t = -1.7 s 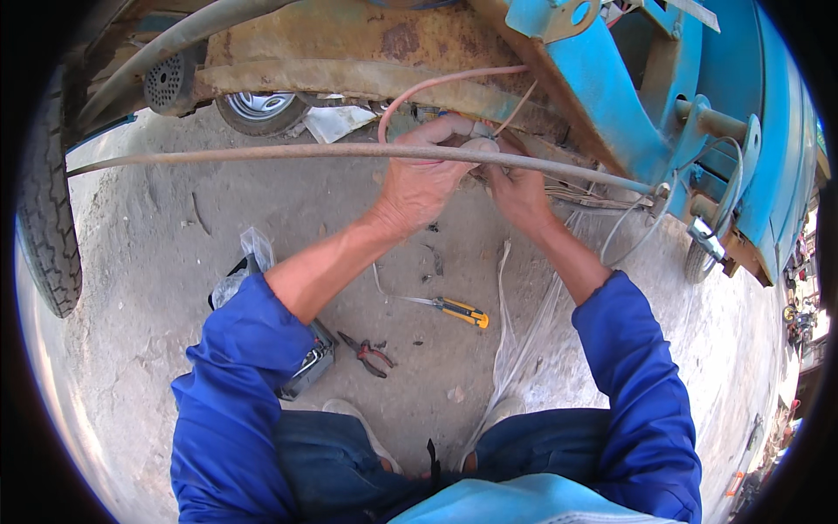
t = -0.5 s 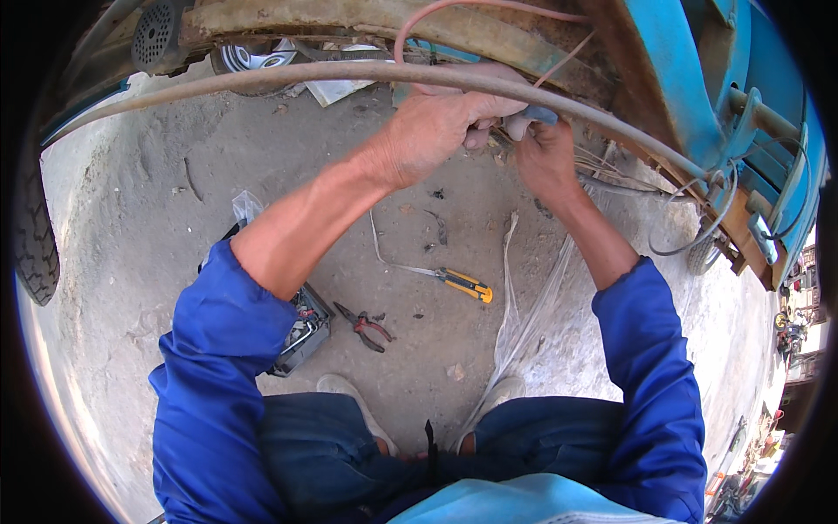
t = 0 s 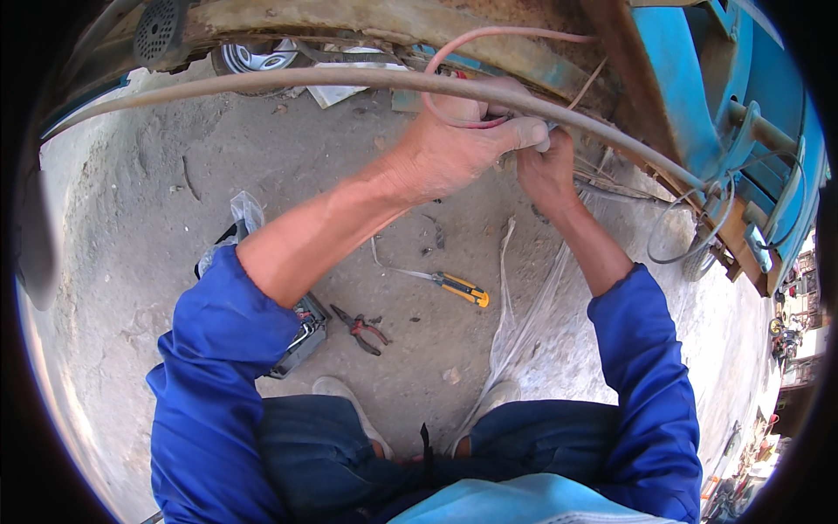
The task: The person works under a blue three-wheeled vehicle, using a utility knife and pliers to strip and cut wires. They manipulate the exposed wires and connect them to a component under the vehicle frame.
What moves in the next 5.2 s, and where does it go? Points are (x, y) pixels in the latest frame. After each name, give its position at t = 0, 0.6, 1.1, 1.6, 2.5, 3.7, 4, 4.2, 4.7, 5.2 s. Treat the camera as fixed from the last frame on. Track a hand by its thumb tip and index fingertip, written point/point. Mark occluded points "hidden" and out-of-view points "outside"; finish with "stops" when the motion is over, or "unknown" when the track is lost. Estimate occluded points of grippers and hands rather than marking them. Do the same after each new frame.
grey wire bundle with black tape: (584, 173) (583, 171) (582, 170) (579, 174) hidden hidden (565, 166) (507, 148) (497, 141) (489, 140)
thick pink cable: (448, 47) (516, 79) (524, 78) (471, 68) (459, 59) (450, 78) (447, 67) (448, 63) (473, 76) (475, 64)
left hand: (542, 134)/(543, 131) (535, 137)/(529, 130) (535, 131)/(526, 101) (530, 116)/(524, 105) (536, 123)/(525, 120) (509, 137)/(510, 119) (473, 125)/(477, 116) (457, 125)/(464, 116) (438, 120)/(440, 122) (460, 103)/(461, 111)
right hand: (509, 130)/(500, 106) (498, 130)/(504, 100) (497, 127)/(501, 97) (494, 131)/(490, 116) (491, 125)/(485, 107) (496, 132)/(489, 116) (499, 126)/(492, 114) (506, 126)/(495, 111) (505, 122)/(500, 107) (505, 109)/(499, 103)

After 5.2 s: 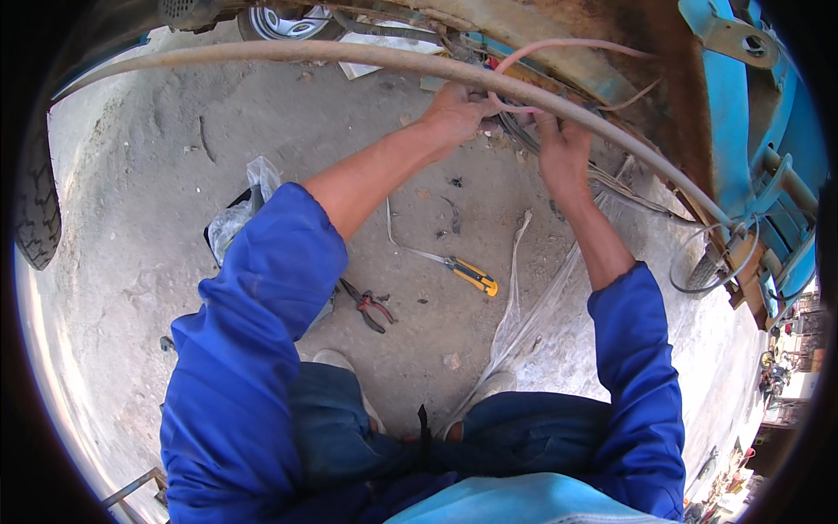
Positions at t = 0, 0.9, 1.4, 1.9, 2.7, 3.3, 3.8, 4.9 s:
grey wire bundle with black tape: (521, 134) (519, 130) (520, 127) (512, 123) (526, 137) (528, 137) (531, 139) (506, 110)
thick pink cable: (516, 55) (509, 50) (523, 68) (545, 69) (539, 63) (535, 56) (539, 52) (531, 72)
left hand: (497, 92)/(496, 101) (502, 103)/(503, 109) (504, 108)/(507, 100) (502, 109)/(502, 110) (515, 104)/(512, 92) (512, 95)/(509, 98) (514, 112)/(520, 101) (486, 99)/(490, 108)
right hand: (541, 105)/(536, 97) (543, 102)/(534, 101) (528, 116)/(534, 101) (522, 122)/(536, 98) (546, 115)/(553, 95) (540, 117)/(545, 111) (543, 117)/(543, 108) (521, 113)/(529, 105)

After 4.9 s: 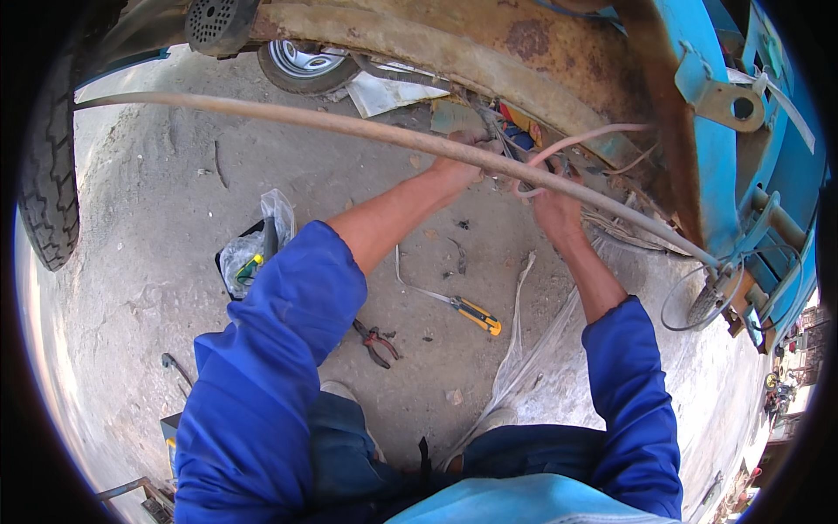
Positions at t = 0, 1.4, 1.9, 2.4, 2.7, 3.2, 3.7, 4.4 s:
yellow utility knife: (477, 314) (477, 314) (476, 311) (530, 243) (531, 209) (515, 187) (510, 161) (503, 153)
grey wire bundle with black tape: (513, 157) (531, 179) (526, 186) (550, 200) (519, 176) (506, 146) (516, 168) (513, 159)
left hand: (495, 147)/(499, 155) (506, 143)/(503, 131) (500, 141)/(502, 127) (486, 110)/(491, 118) (489, 116)/(492, 120) (495, 134)/(496, 137) (495, 143)/(495, 134) (497, 141)/(504, 128)
right hand: (528, 160)/(535, 152) (499, 290)/(502, 276) (483, 321)/(486, 306) (531, 257)/(530, 242) (535, 223)/(534, 198) (525, 205)/(534, 173) (521, 189)/(521, 181) (525, 175)/(534, 144)

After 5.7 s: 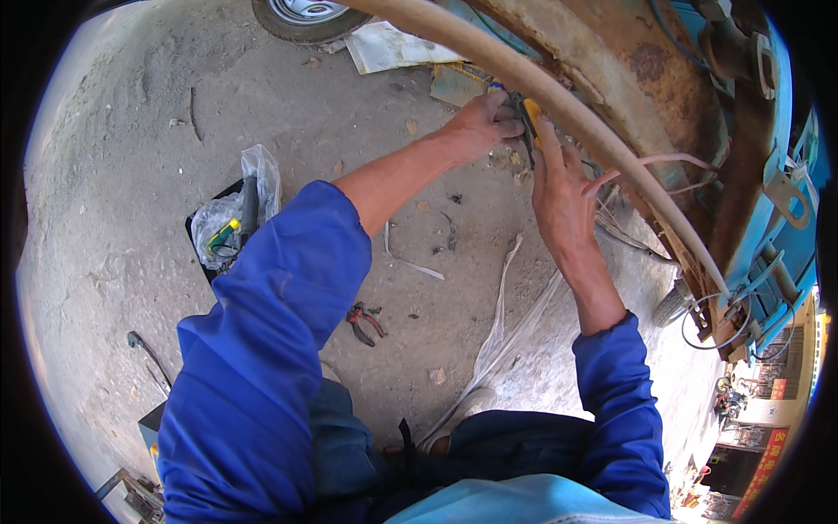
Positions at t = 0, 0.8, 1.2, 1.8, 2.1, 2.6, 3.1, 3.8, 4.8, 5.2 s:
yellow utility knife: (534, 124) (533, 130) (535, 135) (533, 124) (529, 119) (533, 129) (542, 145) (462, 276) (453, 297) (453, 297)
grey wire bundle with black tape: (524, 128) (523, 129) (524, 131) (520, 127) (519, 123) (522, 131) (525, 136) (544, 170) (538, 167) (530, 163)
left hand: (521, 127)/(526, 112) (520, 127)/(525, 116) (519, 126)/(523, 117) (519, 128)/(523, 115) (519, 127)/(524, 114) (519, 128)/(523, 118) (517, 127)/(522, 116) (529, 103)/(522, 110) (525, 110)/(517, 120) (522, 108)/(502, 116)
right hand: (541, 162)/(544, 123) (544, 168)/(545, 128) (547, 174)/(546, 134) (537, 163)/(541, 122) (536, 157)/(539, 114) (543, 175)/(542, 127) (547, 190)/(555, 148) (474, 293)/(475, 281) (563, 184)/(570, 166) (547, 133)/(536, 120)

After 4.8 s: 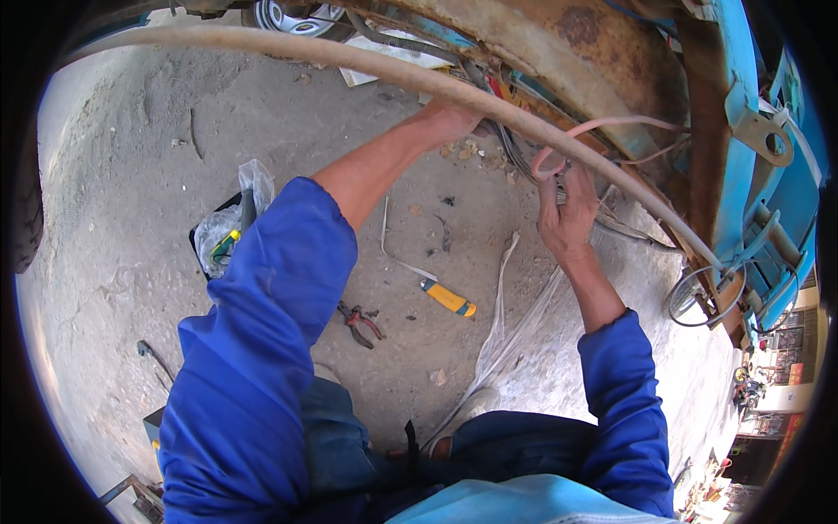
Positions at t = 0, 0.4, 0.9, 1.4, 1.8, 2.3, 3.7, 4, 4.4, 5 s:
grey wire bundle with black tape: (519, 160) (510, 157) (510, 160) (500, 125) (496, 123) (501, 126) (503, 127) (507, 119) (521, 162) (522, 155)
left hand: (499, 104)/(493, 116) (498, 104)/(480, 113) (478, 102)/(475, 117) (480, 100)/(477, 113) (477, 99)/(470, 109) (479, 95)/(471, 109) (484, 103)/(482, 110) (487, 98)/(486, 105) (488, 91)/(472, 81) (482, 82)/(481, 75)
right hand: (541, 173)/(545, 154) (521, 124)/(511, 114) (490, 106)/(494, 102) (495, 102)/(502, 105) (495, 98)/(501, 94) (496, 97)/(499, 90) (501, 98)/(500, 103) (509, 101)/(502, 105) (509, 113)/(506, 117) (536, 142)/(530, 132)

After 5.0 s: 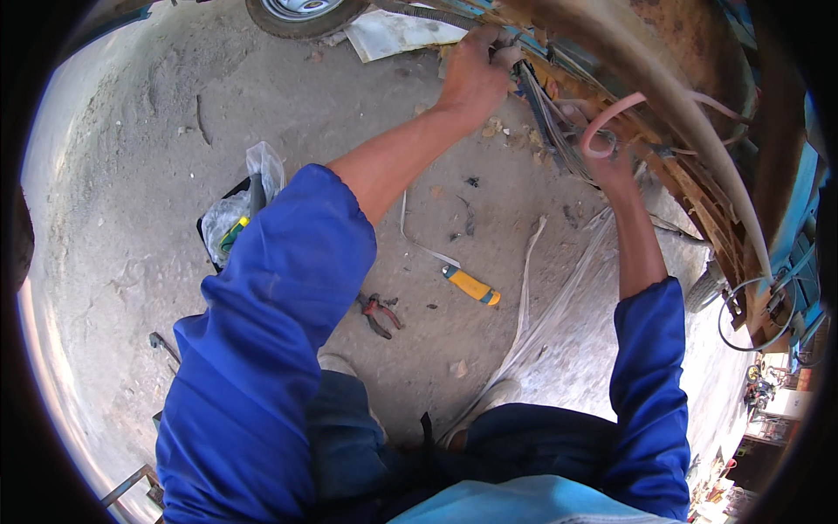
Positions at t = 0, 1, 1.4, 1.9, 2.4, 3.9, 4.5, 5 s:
grey wire bundle with black tape: (554, 135) (549, 130) (550, 133) (534, 129) (521, 166) (528, 179) (520, 169) (535, 182)
thick pink cable: (621, 105) (621, 105) (621, 105) (621, 105) (621, 105) (680, 153) (616, 83) (634, 111)
left hand: (509, 53)/(507, 46) (510, 54)/(509, 54) (486, 41)/(482, 49) (466, 22)/(471, 31) (457, 63)/(462, 69) (499, 152)/(511, 149) (495, 141)/(493, 140) (509, 143)/(511, 138)
right hand: (568, 121)/(562, 110) (572, 148)/(574, 139) (573, 137)/(568, 133) (553, 157)/(560, 157) (544, 186)/(545, 170) (550, 152)/(551, 151) (532, 172)/(540, 152) (547, 158)/(551, 142)

